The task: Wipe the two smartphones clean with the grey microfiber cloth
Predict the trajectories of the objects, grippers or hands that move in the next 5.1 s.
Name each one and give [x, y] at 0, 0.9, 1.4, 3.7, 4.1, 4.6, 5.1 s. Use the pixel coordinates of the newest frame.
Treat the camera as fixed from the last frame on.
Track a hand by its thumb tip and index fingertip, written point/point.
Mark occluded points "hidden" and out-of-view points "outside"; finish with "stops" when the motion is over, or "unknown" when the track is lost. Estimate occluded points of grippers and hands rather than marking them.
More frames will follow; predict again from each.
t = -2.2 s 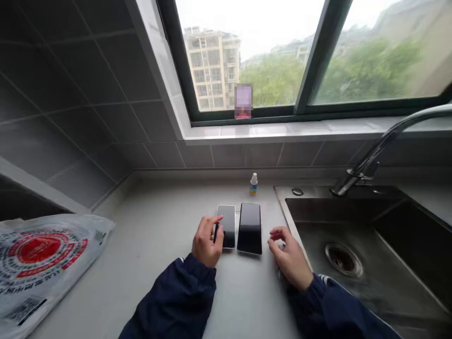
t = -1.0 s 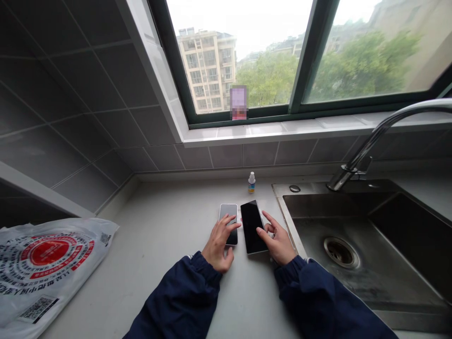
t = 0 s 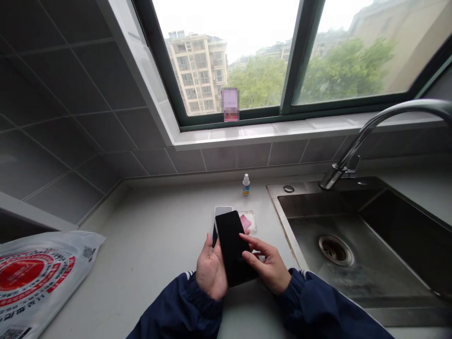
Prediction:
large black smartphone: [235, 248] [246, 275] [240, 264] hidden [245, 271] [244, 272] [242, 269]
grey microfiber cloth: hidden [274, 240] [268, 241] [248, 246] [241, 253] [243, 248] [238, 268]
left hand: [212, 233]/[237, 223] [239, 253]/[263, 269] [232, 249]/[254, 255] unknown
right hand: [245, 251]/[242, 237] [276, 246]/[269, 227] [269, 241]/[266, 235] [253, 272]/[241, 247] [242, 297]/[234, 257] [243, 286]/[235, 253] [245, 320]/[230, 275]

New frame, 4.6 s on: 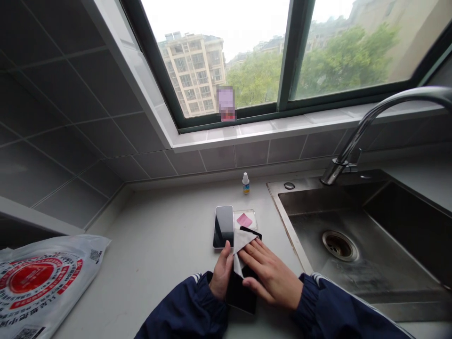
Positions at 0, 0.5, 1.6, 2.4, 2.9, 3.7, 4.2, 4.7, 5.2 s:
large black smartphone: [244, 270] [242, 267] [241, 269] [238, 268] [234, 263] [236, 263] [240, 274] [247, 283] [241, 266]
grey microfiber cloth: [242, 247] [237, 266] [236, 268] [247, 247] [243, 279] [238, 285] [249, 248] [250, 244] [237, 275]
left hand: [233, 240]/[253, 240] [227, 238]/[261, 251] [225, 239]/[259, 252] [227, 239]/[253, 239] [221, 235]/[247, 235] [219, 236]/[247, 234] [225, 239]/[255, 240] [235, 248]/[258, 244] [218, 239]/[251, 247]
right hand: [244, 284]/[235, 251] [245, 317]/[230, 274] [241, 312]/[230, 277] [253, 278]/[242, 256] [259, 321]/[241, 292] [253, 338]/[238, 304] [257, 275]/[245, 255] [251, 275]/[244, 246] [241, 330]/[230, 291]

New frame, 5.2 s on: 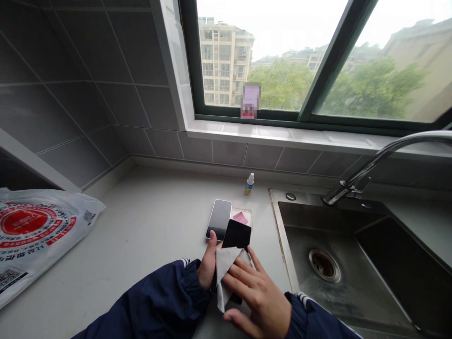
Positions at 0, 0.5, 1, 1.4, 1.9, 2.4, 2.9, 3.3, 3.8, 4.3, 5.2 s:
large black smartphone: [233, 260] [230, 258] [234, 264] [234, 261] [233, 262] [232, 262] [233, 261] [234, 263] [235, 271] [233, 262] [233, 263]
grey microfiber cloth: [228, 267] [231, 261] [237, 248] [227, 267] [229, 259] [235, 252] [229, 262] [230, 257] [245, 239] [236, 248] [236, 249]
right hand: [224, 319]/[219, 281] [229, 300]/[226, 273] [233, 286]/[231, 255] [225, 317]/[220, 276] [228, 301]/[224, 267] [231, 290]/[230, 257] [227, 304]/[223, 266] [228, 304]/[225, 261] [240, 271]/[240, 241] [235, 283]/[232, 251] [235, 285]/[231, 254]

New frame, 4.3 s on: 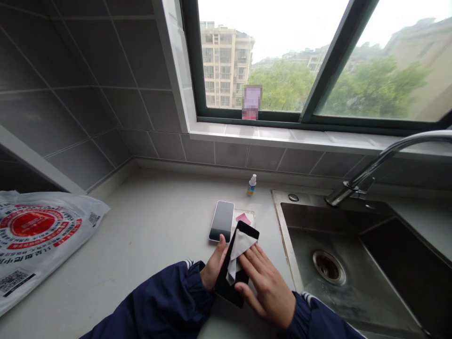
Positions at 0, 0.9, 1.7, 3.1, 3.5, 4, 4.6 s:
large black smartphone: [237, 264] [237, 265] [235, 259] [234, 255] [231, 253] [241, 272] [229, 253]
grey microfiber cloth: [239, 250] [239, 251] [232, 267] [231, 268] [235, 266] [245, 245] [224, 283]
left hand: [226, 233]/[255, 240] [229, 233]/[258, 244] [221, 231]/[252, 250] [219, 230]/[253, 251] [216, 227]/[252, 246] [234, 239]/[262, 249] [211, 227]/[246, 245]
right hand: [239, 285]/[235, 253] [239, 287]/[235, 256] [232, 318]/[226, 276] [232, 317]/[225, 278] [239, 304]/[229, 277] [240, 282]/[239, 251] outside/[216, 289]

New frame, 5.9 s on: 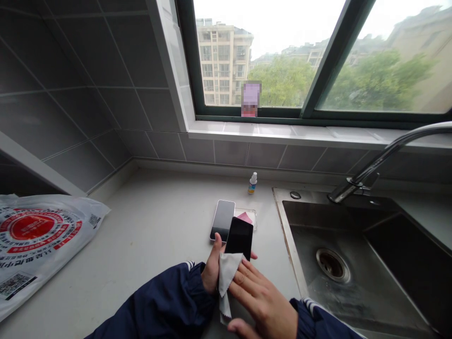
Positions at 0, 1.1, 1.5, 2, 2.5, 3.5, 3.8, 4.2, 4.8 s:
large black smartphone: [235, 258] [236, 259] [232, 253] [240, 265] [241, 275] [233, 253] [240, 262] [242, 275] [245, 282]
grey microfiber cloth: [228, 276] [232, 268] [225, 282] [237, 259] [251, 240] [223, 283] [232, 265] [251, 240] [257, 237]
left hand: [217, 231]/[254, 255] [221, 231]/[255, 251] [212, 227]/[249, 250] [226, 237]/[259, 251] [229, 244]/[264, 257] [210, 230]/[248, 249] [219, 235]/[258, 256] [238, 249]/[260, 251] [241, 254]/[264, 272]
right hand: [228, 332]/[221, 284] [232, 316]/[225, 277] outside/[220, 293] [237, 296]/[231, 263] [246, 273]/[247, 244] outside/[214, 290] [231, 308]/[225, 271] [247, 273]/[247, 244] [254, 268]/[254, 240]

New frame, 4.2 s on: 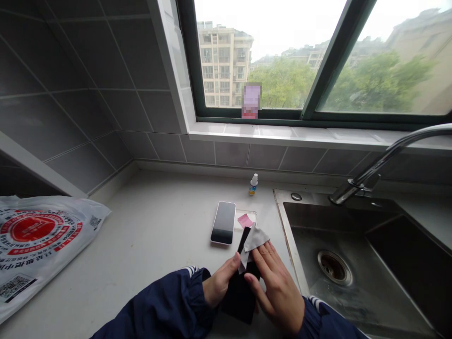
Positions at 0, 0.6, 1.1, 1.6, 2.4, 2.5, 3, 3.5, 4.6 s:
large black smartphone: [244, 278] [247, 285] [241, 278] [242, 278] [242, 266] [241, 269] [231, 254] [227, 248] [238, 264]
grey microfiber cloth: [252, 242] [259, 239] [258, 242] [255, 240] [238, 262] [243, 254] [233, 270] [233, 275] [245, 250]
left hand: [239, 251]/[262, 253] [243, 256]/[265, 274] [239, 252]/[264, 282] [239, 250]/[262, 257] [231, 243]/[259, 256] [232, 242]/[259, 248] [213, 230]/[250, 249] [209, 227]/[245, 242] [227, 240]/[258, 245]
right hand: [248, 276]/[249, 247] [255, 271]/[256, 242] [259, 266]/[259, 242] [251, 272]/[251, 244] [238, 302]/[232, 268] [241, 293]/[237, 261] [231, 316]/[226, 279] [237, 303]/[225, 283] [241, 287]/[238, 257]

